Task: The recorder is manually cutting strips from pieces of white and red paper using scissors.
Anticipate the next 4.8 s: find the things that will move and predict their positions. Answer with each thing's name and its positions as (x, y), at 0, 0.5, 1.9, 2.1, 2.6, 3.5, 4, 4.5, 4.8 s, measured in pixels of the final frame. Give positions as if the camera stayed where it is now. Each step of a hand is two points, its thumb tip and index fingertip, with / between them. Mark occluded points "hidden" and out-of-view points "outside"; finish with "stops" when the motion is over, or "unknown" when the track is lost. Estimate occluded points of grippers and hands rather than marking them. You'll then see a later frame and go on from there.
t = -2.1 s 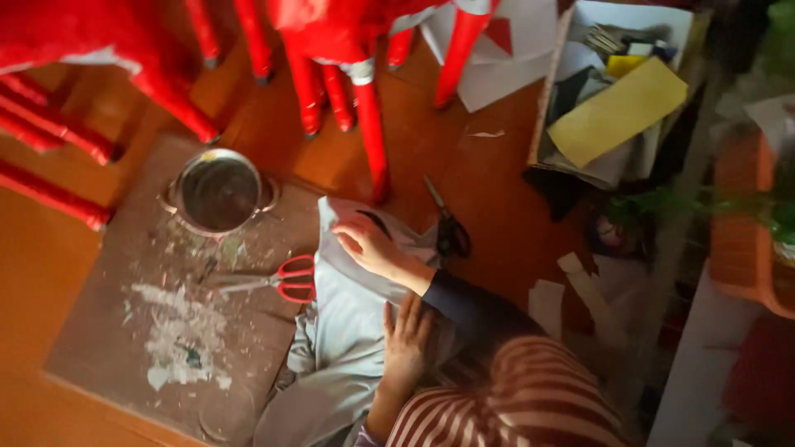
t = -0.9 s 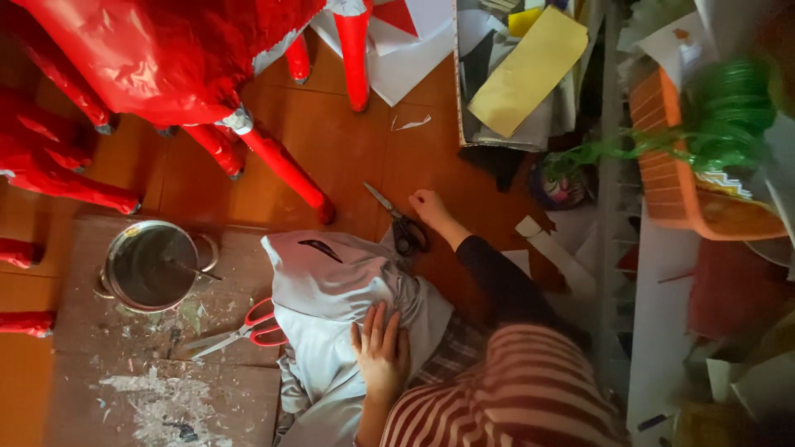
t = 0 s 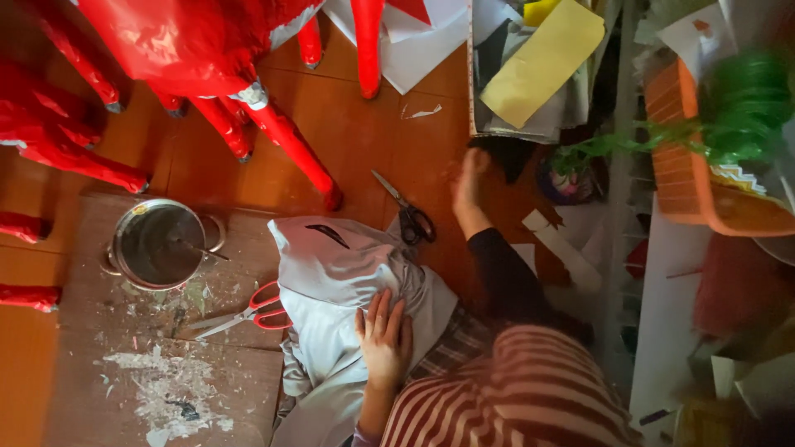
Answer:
cardboard box of paper scraps: (539, 65) (556, 66) (462, 21) (337, 74) stops
yellow and red decorated paper packet: hidden hidden (587, 56) (587, 56) (593, 56) (340, 51) stops
folded white paper sheet: hidden hidden hidden hidden hidden (605, 37) (599, 56) (336, 209) outside
left hand: (404, 318)/(399, 299) (407, 319)/(403, 298) (413, 315)/(410, 295) (413, 315)/(411, 296) (414, 313)/(411, 295) (417, 303)/(414, 285) (430, 327)/(432, 305) (327, 323)/(331, 301) (258, 433)/(258, 398)
right hand: (471, 149)/(476, 149) (523, 132)/(518, 131) (446, 71)/(437, 87) (480, 82)/(477, 87) (576, 128)/(577, 126) (490, 49)/(468, 61) (581, 81)/(575, 82) (338, 266)/(339, 251) (313, 419)/(305, 421)

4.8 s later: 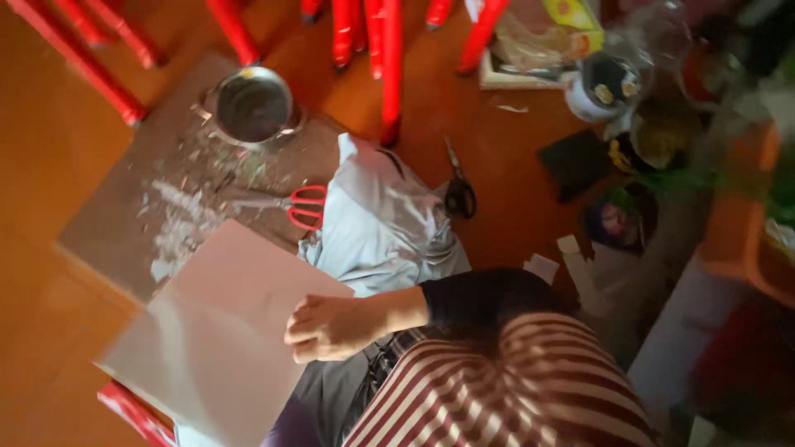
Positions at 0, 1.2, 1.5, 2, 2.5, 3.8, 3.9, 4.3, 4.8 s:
folded white paper sheet: (224, 335) (211, 284) (219, 278) (152, 323) (131, 338) (162, 313) (184, 305) (198, 294) (226, 286)
red-handled scissors: (286, 204) hidden hidden (347, 175) (366, 251) (352, 245) (352, 244) (346, 245) (333, 236)
left hand: (265, 346)/(270, 312) (261, 321)/(254, 312) (259, 324)/(258, 314) (236, 336)/(234, 330) (222, 347)/(218, 343) (238, 339)/(234, 334) (245, 335)/(241, 331) (252, 329)/(248, 323) (263, 325)/(260, 317)
right hand: (315, 355)/(309, 354) (289, 223)/(293, 221) (292, 204)/(288, 203) (357, 195)/(334, 169) (356, 285)/(344, 266) (338, 273)/(340, 267) (335, 269)/(336, 262) (327, 266)/(332, 267) (307, 248)/(317, 254)

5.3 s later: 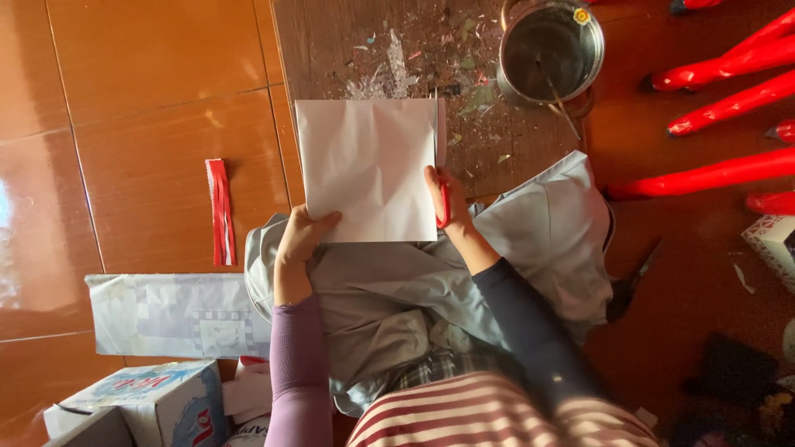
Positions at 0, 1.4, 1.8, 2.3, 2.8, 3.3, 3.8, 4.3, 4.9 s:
folded white paper sheet: (369, 170) (329, 143) (331, 148) (351, 159) (358, 165) (364, 173) (352, 168) (333, 157) (303, 148)
red-handled scissors: (440, 176) (445, 235) (439, 232) (438, 229) (436, 211) (440, 196) (423, 168) (408, 158) (419, 237)
left hand: (339, 214)/(342, 208) (322, 207)/(322, 200) (323, 209)/(323, 202) (332, 217)/(334, 211) (335, 218)/(338, 212) (338, 222)/(341, 216) (335, 217)/(336, 209) (324, 210)/(325, 202) (309, 209)/(307, 202)
right hand: (427, 169)/(429, 183) (428, 245)/(431, 236) (421, 240)/(425, 236) (419, 233)/(421, 233) (422, 213)/(417, 221) (427, 194)/(428, 203) (407, 163)/(416, 178) (393, 157)/(403, 170) (404, 246)/(408, 238)

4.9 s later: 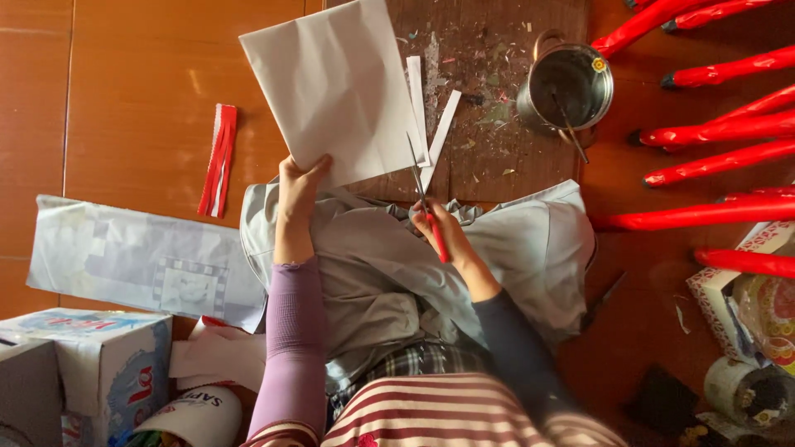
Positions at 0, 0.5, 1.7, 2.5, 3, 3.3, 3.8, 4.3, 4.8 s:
folded white paper sheet: (338, 94) (347, 102) (379, 124) (380, 120) (358, 108) (338, 101) (494, 178) (787, 407) (783, 367)
red-handled scissors: (427, 211) (426, 207) (433, 174) (429, 143) (431, 145) (482, 171) (522, 195) stops
left hand: (328, 158)/(327, 151) (336, 162)/(336, 154) (349, 173)/(352, 166) (350, 171)/(350, 163) (341, 163)/(342, 155) (324, 157)/(321, 148) (410, 230)/(411, 228) (426, 298)/(436, 294) (403, 238)/(411, 233)
right hand: (413, 216)/(416, 211) (411, 209)/(413, 213) (423, 166)/(414, 179) (419, 132)/(418, 150) (421, 138)/(422, 149) (472, 172)/(484, 164) (490, 219)/(489, 202) (726, 405)/(744, 406) (703, 320)/(655, 318)

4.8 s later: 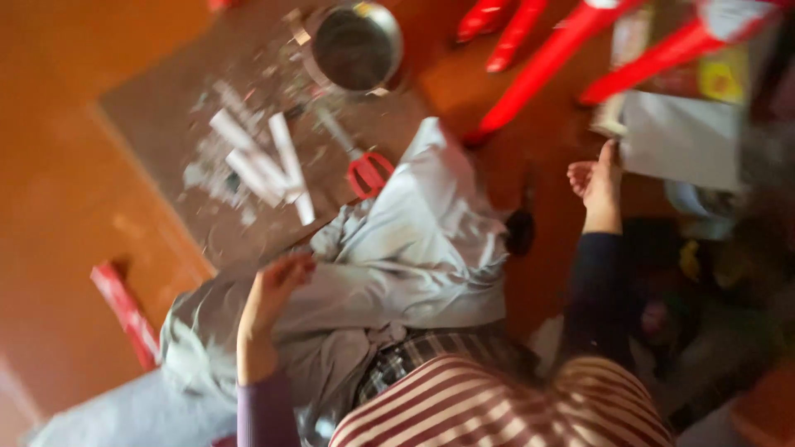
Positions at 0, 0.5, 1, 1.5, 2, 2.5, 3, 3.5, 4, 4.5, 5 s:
folded white paper sheet: (681, 139) (632, 164) stops
red-handled scissors: (355, 155) (342, 157) (341, 159) (318, 219) (250, 347) (234, 355) (277, 285) (247, 215) (294, 309) (266, 315) (282, 309)
white paper strip: (253, 178) (253, 178) (256, 182) (233, 264) (232, 252) (269, 254) (291, 253) (279, 219) (196, 261) (208, 263) (222, 268)
left hand: (298, 268)/(305, 256) (247, 198)/(249, 192) (247, 163)/(217, 169) (229, 251)/(214, 226) (242, 266)/(226, 235) (270, 272)/(288, 269) (287, 264)/(302, 268) (287, 261)/(298, 259) (188, 261)/(197, 251) stops
right hand: (606, 140)/(571, 165) (353, 169)/(351, 154) (359, 180)/(343, 133) (342, 229)/(339, 214) (311, 324)/(308, 306) (302, 320)/(295, 318) (312, 274)/(308, 260) (287, 210)/(281, 182) (328, 301)/(318, 289) (297, 302)/(306, 294) (311, 299)/(315, 294)

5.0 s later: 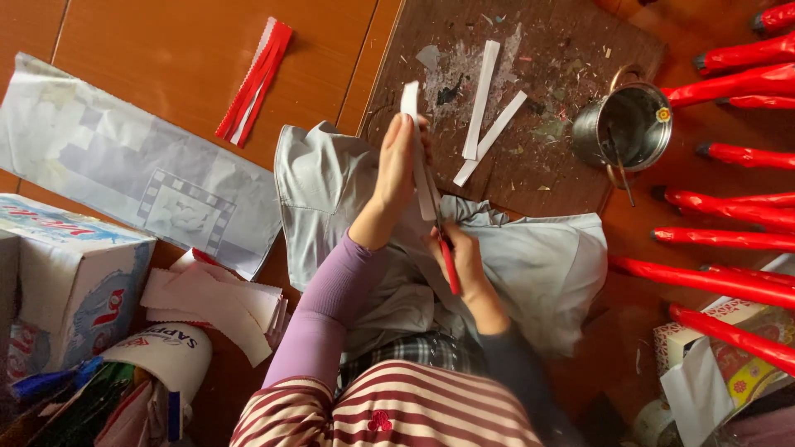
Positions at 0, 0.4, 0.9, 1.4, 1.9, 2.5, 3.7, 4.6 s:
red-handled scissors: (440, 230) (440, 229) (441, 228) (453, 241) (459, 234) (456, 226) (446, 221) (436, 215)
white paper strip: (417, 149) (419, 162) (426, 187) (446, 196) (455, 216) (455, 200) (399, 89) (399, 104)
left hand: (405, 116)/(422, 122) (412, 125)/(424, 132) (416, 128)/(428, 136) (429, 128)/(430, 132) (453, 154)/(452, 160) (460, 160)/(458, 167) (401, 107)/(415, 114) (403, 116)/(418, 126)
right hand: (428, 237)/(434, 238) (433, 238)/(435, 228) (437, 228)/(429, 229) (440, 233)/(438, 226) (448, 223)/(445, 218) (451, 223)/(447, 219) (436, 235)/(438, 224) (420, 227)/(434, 217)

